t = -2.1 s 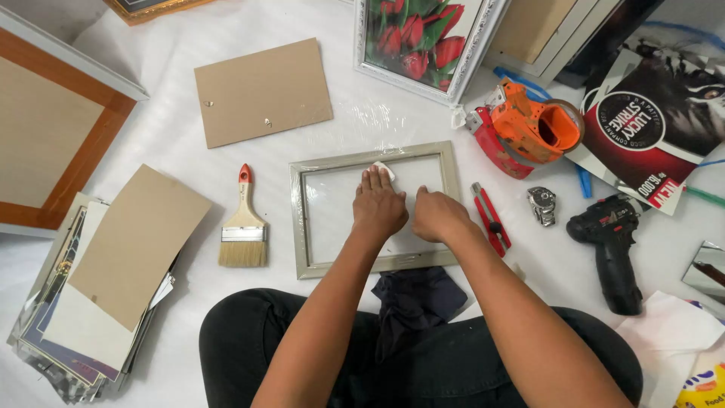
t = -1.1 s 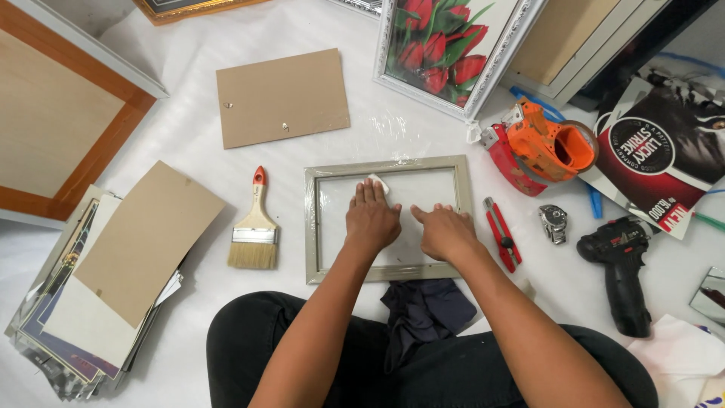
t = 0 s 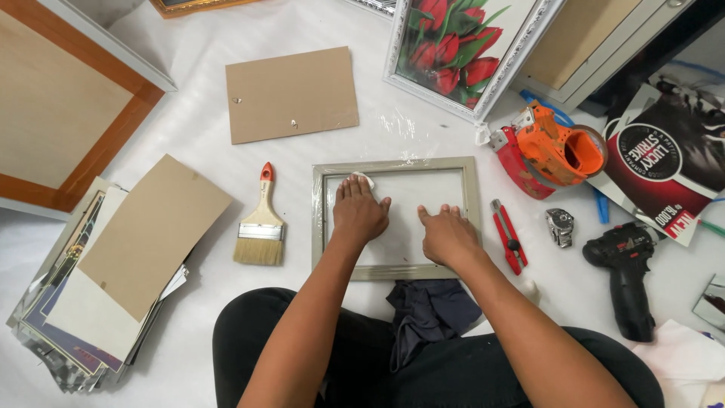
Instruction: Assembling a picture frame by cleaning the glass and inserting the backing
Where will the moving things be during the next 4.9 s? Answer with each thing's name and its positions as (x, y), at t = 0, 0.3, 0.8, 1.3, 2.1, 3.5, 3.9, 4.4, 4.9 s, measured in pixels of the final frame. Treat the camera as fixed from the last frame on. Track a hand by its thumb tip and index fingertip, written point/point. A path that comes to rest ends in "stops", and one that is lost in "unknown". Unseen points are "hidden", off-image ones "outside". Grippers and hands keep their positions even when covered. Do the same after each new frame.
small white wiping tissue: (361, 180) (356, 213) (345, 224) (346, 201) (347, 197) (346, 184) (362, 233) (377, 224) (381, 194)
left hand: (388, 197)/(360, 180) (381, 232)/(355, 213) (373, 240)/(343, 224) (381, 218)/(346, 202) (383, 214)/(344, 196) (388, 204)/(347, 185) (403, 267)/(361, 233) (417, 253)/(376, 223) (413, 224)/(377, 195)

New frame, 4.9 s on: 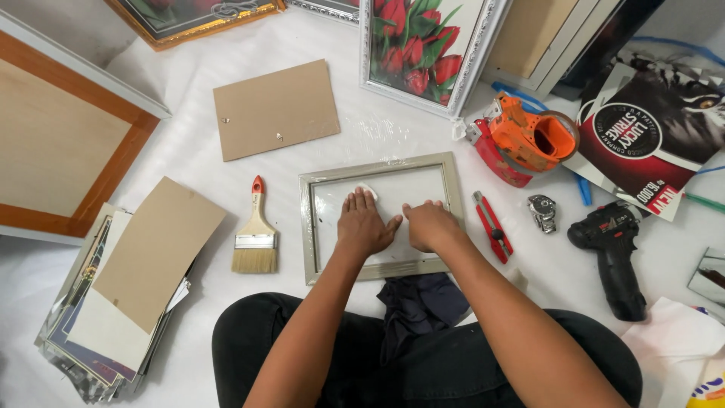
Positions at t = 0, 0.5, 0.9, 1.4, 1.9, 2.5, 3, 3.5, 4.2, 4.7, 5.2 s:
small white wiping tissue: (367, 192) (384, 255) (386, 191) (389, 217) (399, 226) (403, 186) (419, 249) (417, 180) (423, 235) (430, 196) (424, 195)
left hand: (399, 217)/(365, 193) (424, 285)/(384, 257) (408, 218)/(384, 192) (413, 246)/(388, 219) (425, 256)/(397, 228) (422, 213)/(401, 190) (448, 280)/(417, 250) (442, 200)/(414, 182) (451, 268)/(422, 237) (460, 226)/(427, 195) (445, 232)/(422, 195)
right hand: (421, 231)/(406, 208) (423, 231)/(409, 211) (417, 225)/(419, 211) (422, 226)/(423, 212) (423, 226)/(422, 209) (433, 199)/(430, 171) (462, 175)/(446, 149) (468, 172)/(452, 148) (463, 174)/(450, 151) (487, 160)/(475, 137) (464, 168)/(454, 142)

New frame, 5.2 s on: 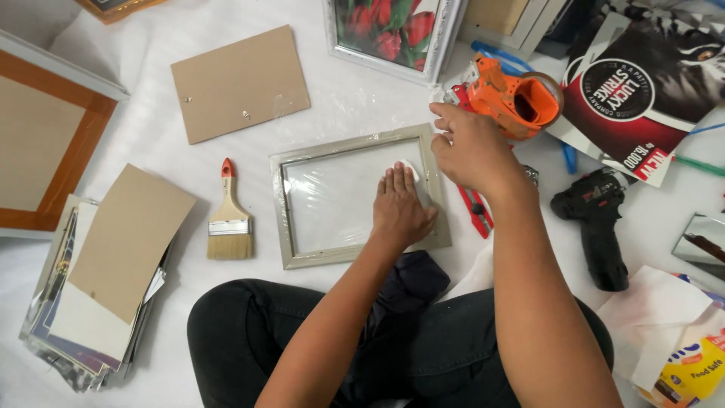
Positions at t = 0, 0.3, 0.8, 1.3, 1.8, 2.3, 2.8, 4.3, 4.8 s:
small white wiping tissue: (407, 169) (404, 193) (414, 201) (429, 220) (331, 230) hidden hidden (284, 212) (414, 190)
left hand: (430, 207)/(405, 169) (436, 233)/(408, 197) (422, 216)/(408, 195) (427, 225)/(425, 227) (327, 235)/(328, 239) (380, 233)/(379, 235) (373, 238)/(373, 235) (302, 222)/(305, 223) (416, 210)/(417, 209)
right hand: (443, 141)/(431, 111) (439, 149)/(439, 113) (437, 151)/(438, 115) (428, 149)/(431, 115) (424, 157)/(425, 126) (420, 165)/(416, 137) (419, 166)/(417, 138) (420, 163)/(419, 136) (423, 158)/(423, 132)

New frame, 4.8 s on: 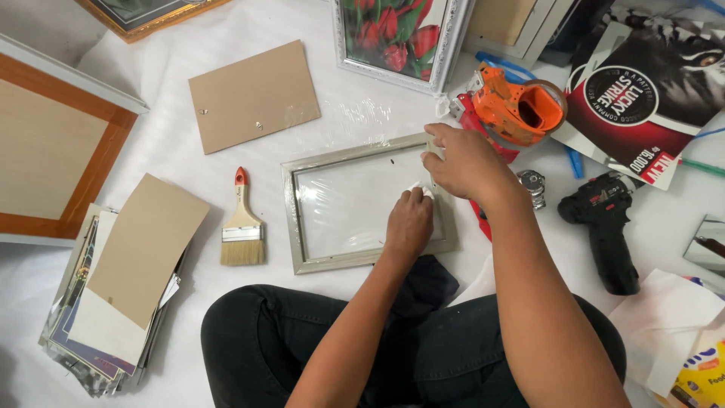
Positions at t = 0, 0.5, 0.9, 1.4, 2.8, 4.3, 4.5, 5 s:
small white wiping tissue: (423, 190) (297, 217) (323, 227) (321, 190) (317, 173) (388, 172) (393, 171) (389, 237)
left hand: (425, 211)/(426, 209) (305, 233)/(308, 233) (343, 242)/(329, 238) (353, 202)/(328, 196) (364, 189)/(327, 180) (424, 193)/(397, 158) (421, 195)/(399, 166) (425, 273)/(398, 233)

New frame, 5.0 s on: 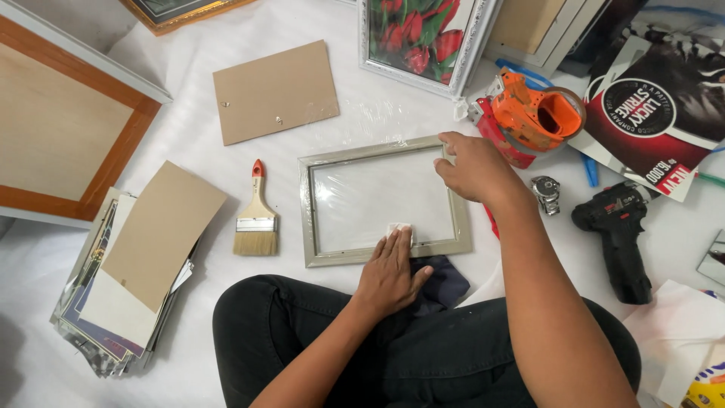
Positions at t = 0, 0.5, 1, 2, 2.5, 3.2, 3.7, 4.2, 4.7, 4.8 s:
small white wiping tissue: (399, 232) (370, 165) (365, 239) (329, 237) (315, 216) (320, 223) (355, 234) (389, 211) (392, 169) (403, 165)
left hand: (433, 269)/(407, 230) (419, 179)/(381, 156) (419, 262)/(376, 231) (387, 232)/(338, 222) (380, 203)/(330, 198) (386, 222)/(336, 210) (425, 252)/(375, 222) (434, 233)/(401, 207) (436, 195)/(405, 172) (431, 197)/(414, 165)
right hand: (444, 164)/(444, 139) (438, 162)/(441, 138) (440, 167)/(439, 144) (431, 178)/(434, 153) (429, 179)/(432, 155) (429, 178)/(432, 152) (432, 179)/(434, 153) (443, 171)/(444, 145) (447, 161)/(446, 134) (448, 162)/(446, 134)

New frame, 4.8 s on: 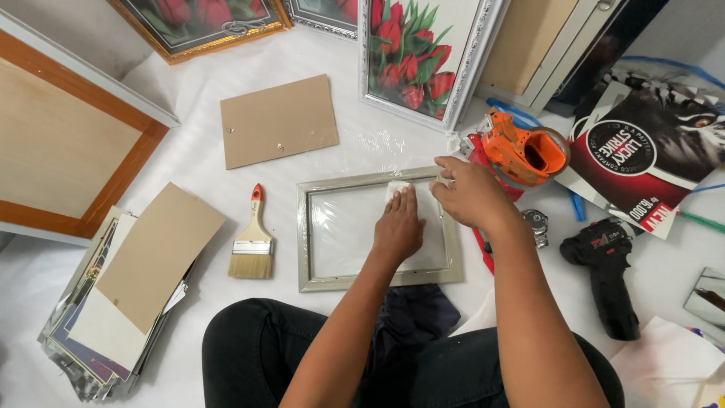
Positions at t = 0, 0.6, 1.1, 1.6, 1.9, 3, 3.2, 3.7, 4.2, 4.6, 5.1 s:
small white wiping tissue: (398, 189) (367, 238) (273, 193) (273, 193) (273, 193) hidden hidden hidden hidden hidden hidden
wooden paintbrush with orange tip: (254, 236) (254, 236) (254, 236) (250, 229) (305, 213) (333, 262) (317, 243) (309, 194) (401, 185) (414, 186) (384, 241)
left hand: (424, 221)/(409, 190) (369, 241)/(374, 216) (250, 215)/(232, 204) (259, 213)/(253, 215) (311, 203)/(307, 203) (277, 177)/(261, 171) (278, 176)/(264, 170) (280, 175)/(269, 169) (285, 175)/(281, 167) (289, 174)/(286, 168) (287, 173)/(287, 167)
right hand: (439, 187)/(438, 162) (435, 194)/(439, 171) (426, 197)/(431, 175) (424, 203)/(432, 181) (379, 217)/(385, 193) (339, 268)/(324, 261) (320, 248)/(316, 244) (319, 205)/(310, 190) (407, 194)/(398, 181) (417, 197)/(411, 179) (373, 249)/(380, 229)

